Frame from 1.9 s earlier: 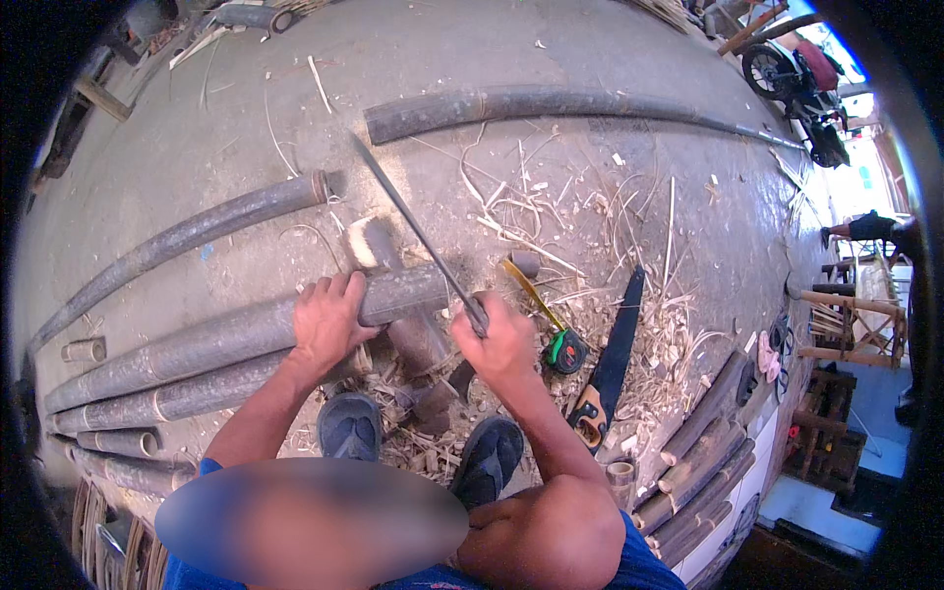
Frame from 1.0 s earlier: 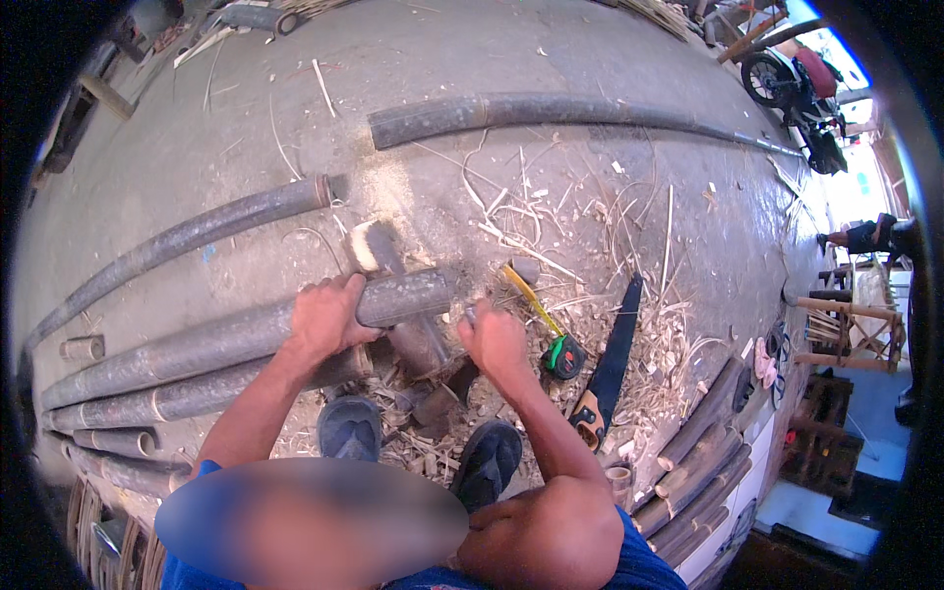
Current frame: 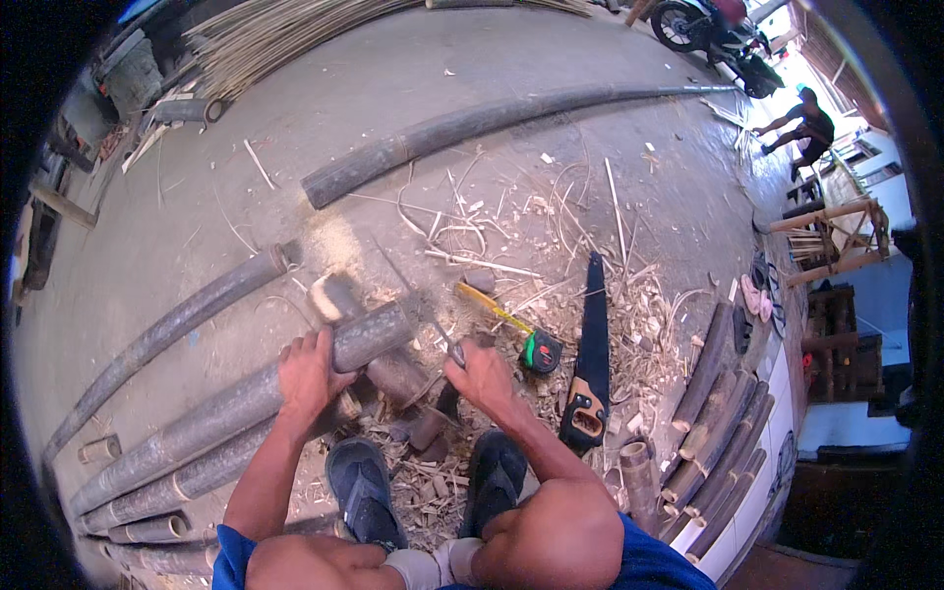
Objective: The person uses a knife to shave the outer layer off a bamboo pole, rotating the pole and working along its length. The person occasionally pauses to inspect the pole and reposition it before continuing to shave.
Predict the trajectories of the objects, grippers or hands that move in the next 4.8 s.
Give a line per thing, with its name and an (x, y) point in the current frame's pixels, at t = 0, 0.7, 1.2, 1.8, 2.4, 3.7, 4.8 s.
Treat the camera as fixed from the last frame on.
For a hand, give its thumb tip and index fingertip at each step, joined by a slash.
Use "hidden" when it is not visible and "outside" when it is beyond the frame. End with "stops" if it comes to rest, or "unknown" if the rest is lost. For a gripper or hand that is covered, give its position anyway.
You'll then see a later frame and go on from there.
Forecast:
thick dark bamboo pole: (243, 403) (251, 398) (292, 369) (290, 355) (325, 354) (344, 346) (345, 347)
long steel knife: (420, 305) (392, 301) (493, 366) (500, 384) (500, 384) (496, 287) (499, 278)
green and black tape measure: (541, 351) (541, 351) (541, 351) (534, 350) (629, 380) (630, 388) (630, 388)
left hand: (351, 377)/(328, 334) (340, 378)/(320, 333) (280, 409)/(255, 353) (245, 409)/(219, 374) (311, 395)/(282, 344) (335, 385)/(310, 340) (333, 388)/(307, 344)
right hand: (452, 361)/(465, 357) (418, 350)/(432, 343) (497, 413)/(514, 398) (512, 363)/(540, 329) (597, 389)/(625, 374) (512, 309)/(509, 318) (499, 297)/(498, 313)

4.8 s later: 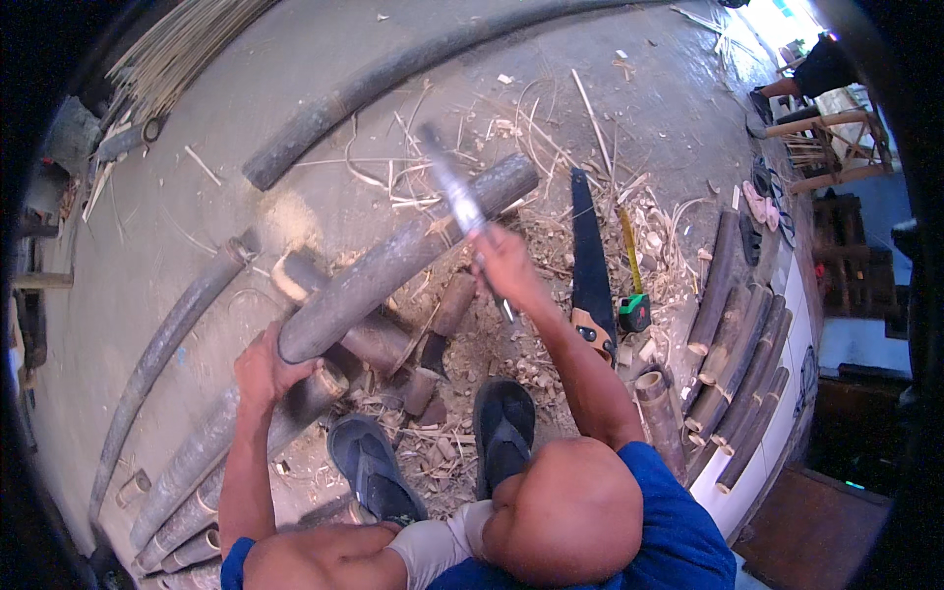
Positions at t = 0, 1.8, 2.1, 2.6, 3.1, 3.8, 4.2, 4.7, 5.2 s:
long steel knife: (466, 214) (490, 204) (487, 207) (432, 243) (461, 233) (419, 256) (480, 208) (427, 242) (469, 227)
left hand: (317, 367)/(283, 328) (320, 371)/(284, 327) (319, 368)/(283, 324) (322, 361)/(287, 326) (321, 362)/(286, 318) (322, 362)/(289, 321) (321, 362)/(286, 315) stops
right hand: (472, 234)/(475, 252) (473, 239)/(477, 259) (471, 244)/(476, 265) (466, 248)/(473, 272) (469, 249)/(477, 272) (453, 263)/(459, 285) (470, 247)/(471, 272) (467, 250)/(479, 275) (483, 240)/(483, 266)

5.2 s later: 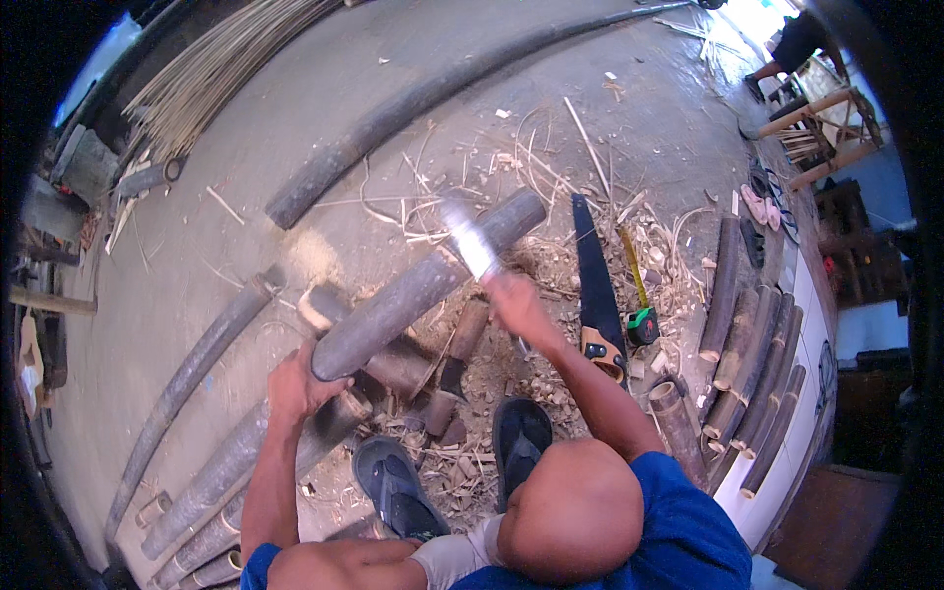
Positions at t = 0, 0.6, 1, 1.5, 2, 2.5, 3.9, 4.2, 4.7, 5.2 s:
long steel knife: (478, 257) (475, 256) (435, 291) (490, 255) (497, 240) (468, 258) (517, 239) (523, 240) (438, 287) (470, 265)
right hand: (492, 268)/(494, 293) (483, 277)/(490, 303) (473, 297)/(485, 314) (482, 285)/(489, 305) (498, 265)/(502, 292) (489, 275)/(496, 300) (500, 270)/(499, 300) (508, 272)/(501, 298) (479, 299)/(485, 317) (485, 286)/(494, 311)

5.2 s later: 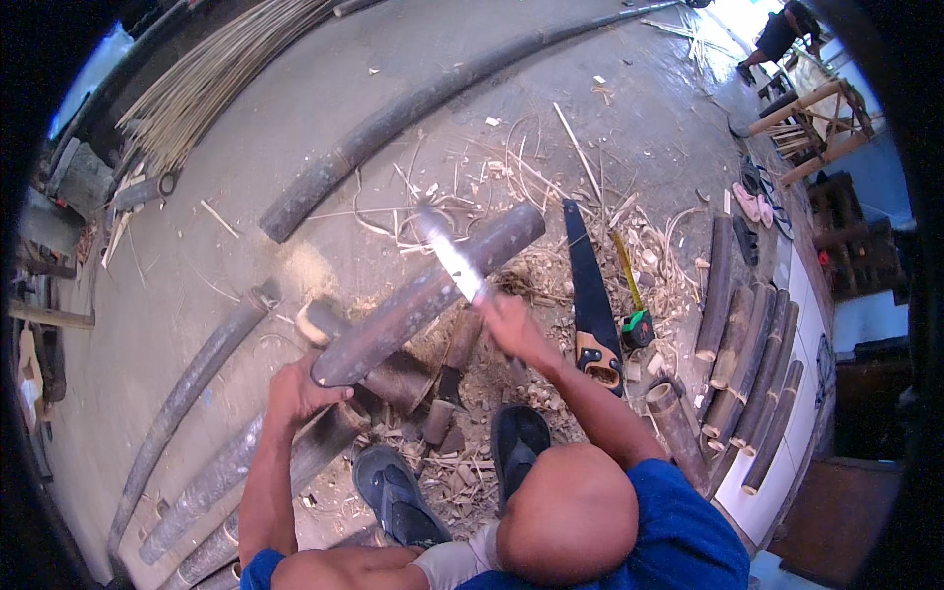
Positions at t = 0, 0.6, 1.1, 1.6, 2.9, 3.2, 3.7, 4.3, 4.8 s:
long steel knife: (463, 274) (488, 261) (474, 259) (426, 301) (424, 304) (435, 300) (502, 258) (504, 254) (426, 303)
right hand: (478, 295)/(489, 319) (484, 289)/(487, 314) (492, 281)/(493, 304) (461, 303)/(471, 320) (464, 305)/(475, 319) (473, 301)/(482, 321) (484, 296)/(488, 311) (493, 288)/(487, 308) (468, 309)/(482, 329)

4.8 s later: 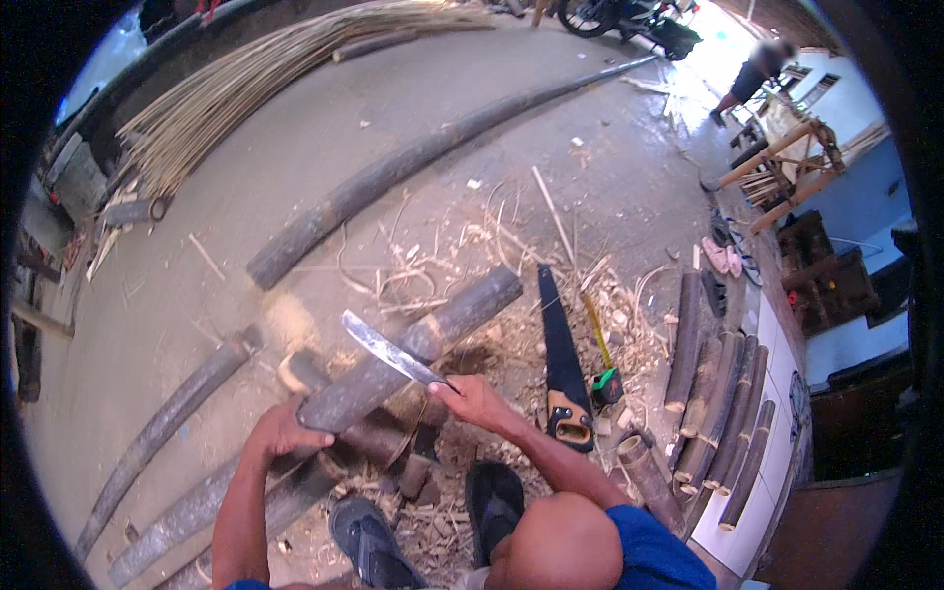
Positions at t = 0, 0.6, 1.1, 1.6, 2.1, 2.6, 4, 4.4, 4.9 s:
long steel knife: (404, 361) (402, 365) (481, 316) (413, 358) (493, 335) (518, 370) (508, 367) stops
long dark bamboo pole: (401, 162) (401, 162) (401, 162) (401, 162) (401, 162) (402, 154) (434, 185) (439, 199) (471, 234)
left hand: (330, 444)/(305, 400) (339, 447)/(306, 398) (337, 444)/(303, 401) (337, 444)/(305, 401) (333, 432)/(303, 399) (273, 306)/(248, 269) (287, 362)/(268, 328) (273, 413)/(259, 374) (259, 488)/(271, 483)
right hand: (444, 369)/(457, 388) (443, 372)/(452, 388) (463, 351)/(469, 376) (447, 370)/(456, 388) (488, 364)/(481, 381) (514, 384)/(514, 395) (504, 378)/(505, 391) (501, 374)/(503, 386) (496, 377)/(499, 384)

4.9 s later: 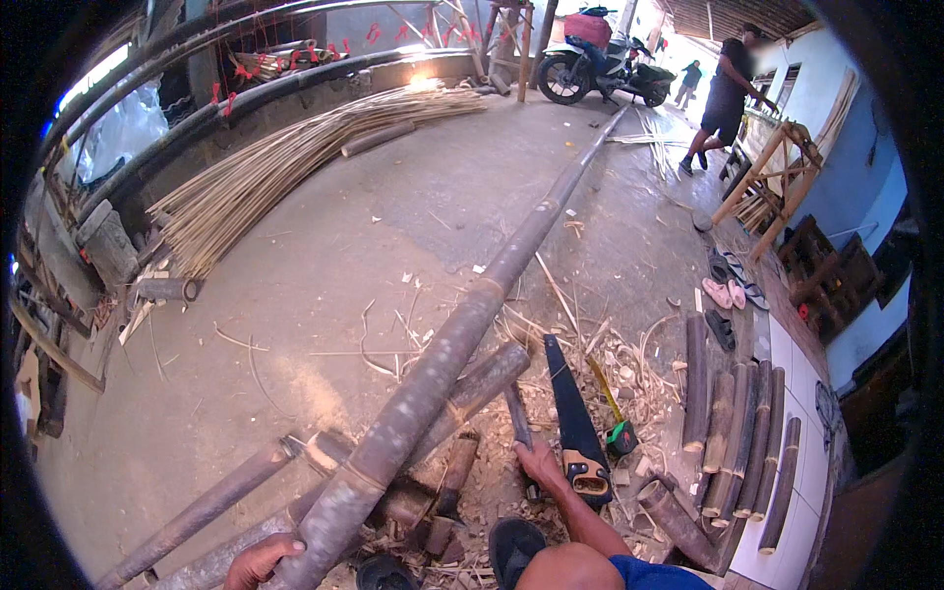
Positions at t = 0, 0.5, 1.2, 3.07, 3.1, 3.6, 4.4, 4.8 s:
thick dark bamboo pole: (310, 507) (310, 507) (310, 507) (310, 507) (310, 507) (310, 507) (340, 490) (366, 471)
long steel knife: (522, 429) (525, 428) (537, 439) (536, 446) (537, 445) (532, 439) (533, 428) (557, 411)
long dark bamboo pole: (472, 314) (384, 287) (353, 249) (362, 248) stops
left hand: (289, 542)/(301, 541) (177, 465)/(205, 458) (200, 394)/(181, 379) (216, 387)/(191, 367) (217, 388)/(191, 367) (225, 410)/(199, 384) (316, 542)/(283, 497) (369, 505)/(332, 464)
right hand: (515, 444)/(519, 451) (519, 442)/(525, 451) (527, 448)/(538, 456) (527, 452)/(539, 462) (527, 453)/(539, 462) (524, 447)/(534, 457) (531, 442)/(527, 455) (549, 430)/(545, 443)

